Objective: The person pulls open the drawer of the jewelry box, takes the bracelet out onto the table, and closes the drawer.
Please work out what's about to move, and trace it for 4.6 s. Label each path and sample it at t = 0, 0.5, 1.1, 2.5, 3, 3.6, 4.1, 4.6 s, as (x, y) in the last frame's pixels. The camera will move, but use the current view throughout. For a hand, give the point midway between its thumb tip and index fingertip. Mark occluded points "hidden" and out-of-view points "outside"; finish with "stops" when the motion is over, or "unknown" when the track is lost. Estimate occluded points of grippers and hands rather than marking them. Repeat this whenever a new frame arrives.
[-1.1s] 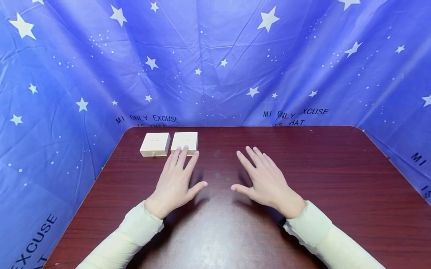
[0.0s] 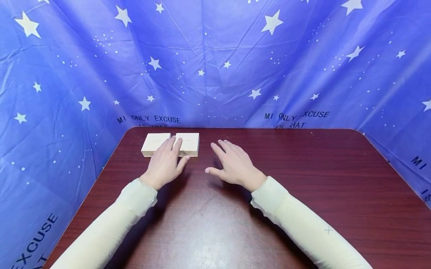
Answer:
left hand: (189, 147) (188, 142) (189, 138) (189, 138) (190, 138) (191, 139) (191, 140) (191, 143)
right hand: (214, 157) (205, 155) (197, 157) (195, 161) stops

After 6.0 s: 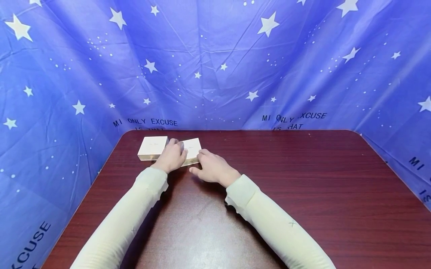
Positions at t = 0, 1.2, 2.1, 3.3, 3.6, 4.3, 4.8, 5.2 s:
white jewelry box with drawer: (189, 152) (194, 154) (195, 156) (198, 158) (198, 158) (200, 159) stops
left hand: (189, 152) (193, 157) (196, 159) (196, 166) (195, 166) (198, 167) stops
right hand: (199, 166) (205, 166) (208, 165) (209, 165) (210, 166) (212, 166) (215, 168) (216, 168)

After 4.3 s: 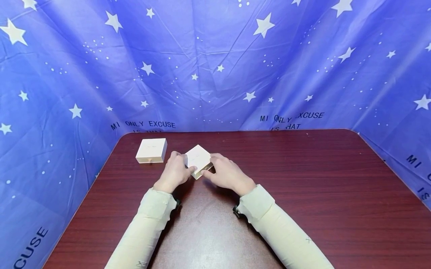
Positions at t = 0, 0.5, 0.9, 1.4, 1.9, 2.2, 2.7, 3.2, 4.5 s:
white jewelry box with drawer: (198, 161) (199, 161) (201, 162) (203, 163) (203, 163) (203, 163) (204, 164) (205, 164) (206, 166)
right hand: (210, 167) (213, 169) (214, 169) (216, 169) (217, 170) (218, 172) (217, 174) (218, 176) (222, 177)

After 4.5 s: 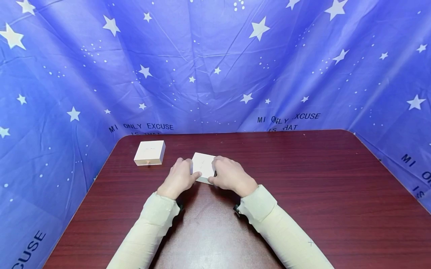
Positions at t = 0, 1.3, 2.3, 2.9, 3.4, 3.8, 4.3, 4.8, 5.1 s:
white jewelry box with drawer: (204, 167) (207, 170) (211, 169) (213, 168) (214, 168) stops
left hand: (201, 174) (205, 175) (209, 174) (211, 174) stops
right hand: (219, 178) (223, 178) (228, 176) (229, 175) (231, 174) (233, 174) (233, 173) (233, 174) (229, 165)

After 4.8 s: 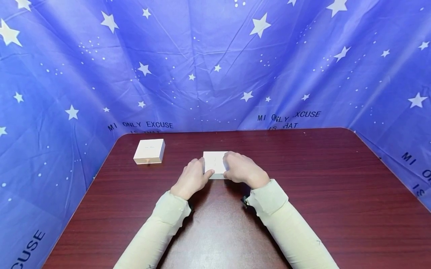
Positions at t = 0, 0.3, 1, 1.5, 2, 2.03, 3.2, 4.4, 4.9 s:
right hand: (234, 172) (229, 163) (240, 159) (238, 161) stops

